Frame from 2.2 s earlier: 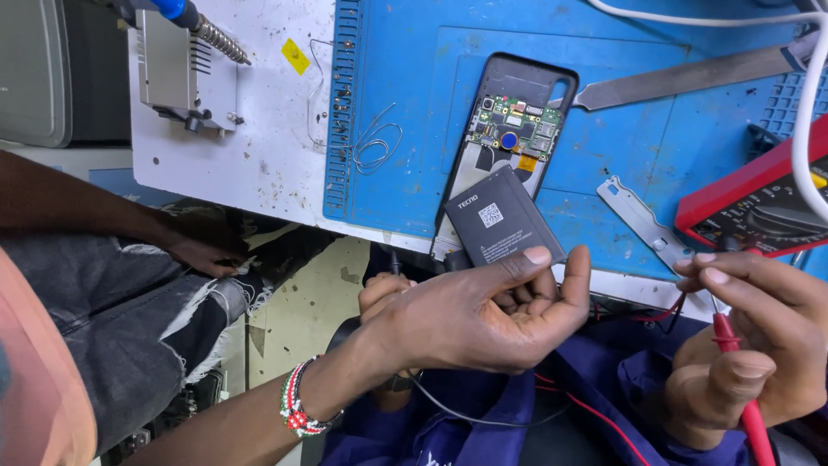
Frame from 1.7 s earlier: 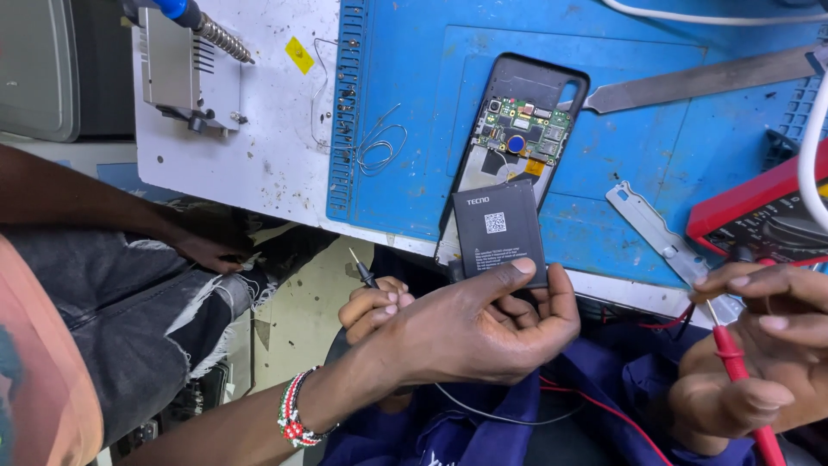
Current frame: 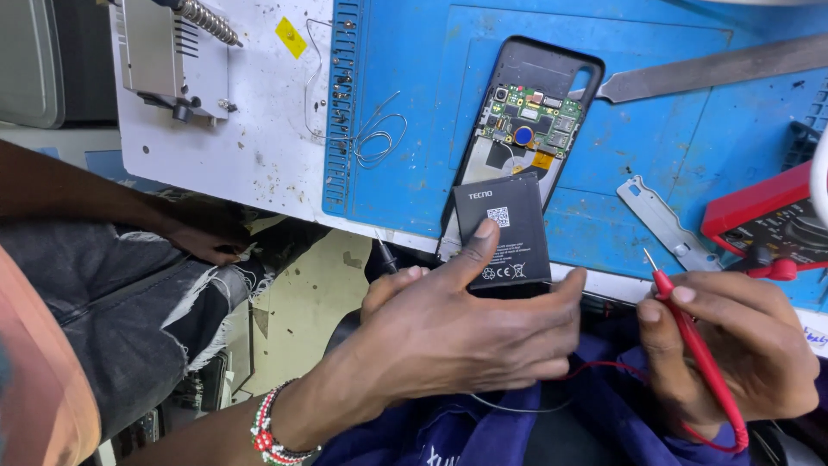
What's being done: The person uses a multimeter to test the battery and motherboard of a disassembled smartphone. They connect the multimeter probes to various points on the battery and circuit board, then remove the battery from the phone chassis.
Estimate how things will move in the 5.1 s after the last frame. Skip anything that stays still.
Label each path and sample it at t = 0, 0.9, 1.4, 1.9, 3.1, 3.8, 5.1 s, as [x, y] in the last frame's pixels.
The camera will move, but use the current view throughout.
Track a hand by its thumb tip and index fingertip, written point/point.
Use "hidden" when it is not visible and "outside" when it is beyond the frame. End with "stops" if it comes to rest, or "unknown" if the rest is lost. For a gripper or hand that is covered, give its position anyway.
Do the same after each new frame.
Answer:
red multimeter probe: [687, 331] [652, 321] [648, 324] [651, 324] [666, 311] [647, 301] [644, 305]
black multimeter probe: [387, 259] [403, 263] [399, 272] [385, 237] [396, 235] [422, 245] [414, 245]
left hand: [445, 277]/[511, 282] [526, 254]/[556, 269] [538, 279]/[547, 292] [583, 334]/[537, 302] [208, 312]/[261, 301] [216, 300]/[258, 291] [249, 273]/[265, 260]
right hand: [648, 298]/[687, 295] [614, 290]/[645, 280] [608, 297]/[641, 287] [613, 291]/[642, 287] [620, 271]/[656, 269] [609, 269]/[635, 252] [605, 282]/[633, 262]

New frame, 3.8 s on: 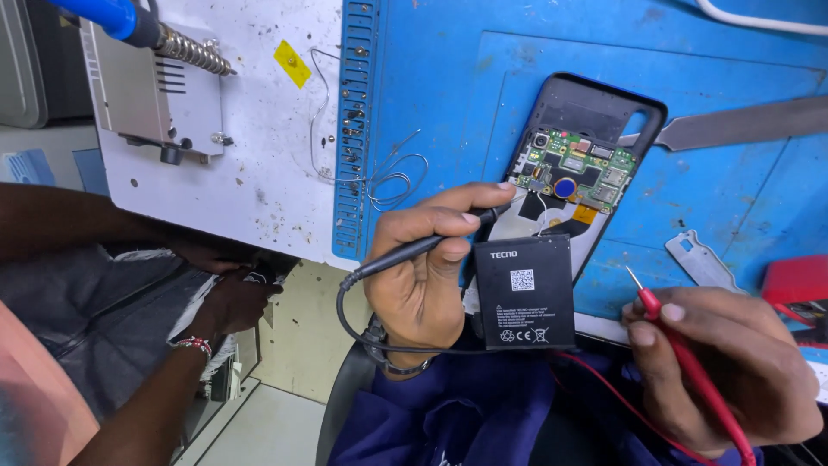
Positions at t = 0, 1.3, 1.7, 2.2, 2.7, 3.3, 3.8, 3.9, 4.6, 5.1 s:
red multimeter probe: [686, 362] [682, 366] [679, 364] [677, 361] [673, 358] [688, 277] [705, 213] [691, 214] [676, 207] [680, 225]
black multimeter probe: [424, 243] [418, 252] [419, 254] [419, 252] [419, 248] [420, 239] [416, 230] [416, 227] [419, 204] [441, 205]
left hand: [213, 307]/[256, 294] [243, 290]/[260, 272] [258, 284]/[269, 263] [286, 273]/[290, 250] [327, 262]/[331, 238] [424, 246]/[435, 227] [451, 213]/[467, 205] [451, 217]/[467, 204] [458, 181]/[472, 186] [471, 201]/[468, 177]
right hand: [641, 318]/[673, 304] [635, 333]/[670, 316] [637, 330]/[674, 317] [634, 327]/[672, 317] [631, 325]/[667, 313] [622, 261]/[632, 229] [620, 205]/[630, 197] [607, 211]/[610, 197] [592, 212]/[597, 215] [595, 236]/[599, 228]

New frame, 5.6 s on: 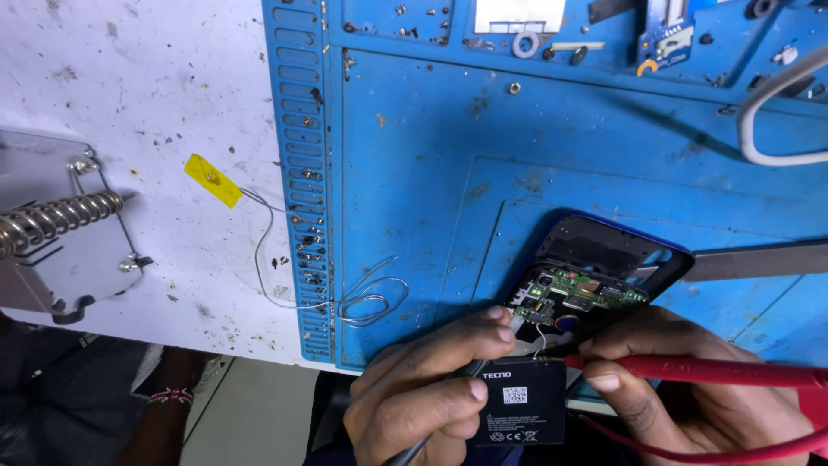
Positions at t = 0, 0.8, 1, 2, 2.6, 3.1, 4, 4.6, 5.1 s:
red multimeter probe: [692, 370] [678, 366] [722, 441] outside outside outside outside outside outside
black multimeter probe: [433, 425] [438, 428] [432, 442] outside outside outside outside outside outside
red digital multimeter: [807, 402] [807, 402] [807, 402] outside outside outside outside outside outside
left hand: [477, 389]/[480, 385] [484, 418]/[482, 385] [476, 436]/[476, 390] outside outside outside outside outside outside
right hand: [590, 366]/[602, 344] [604, 371]/[613, 367] [626, 430]/[615, 397] outside outside outside outside outside outside

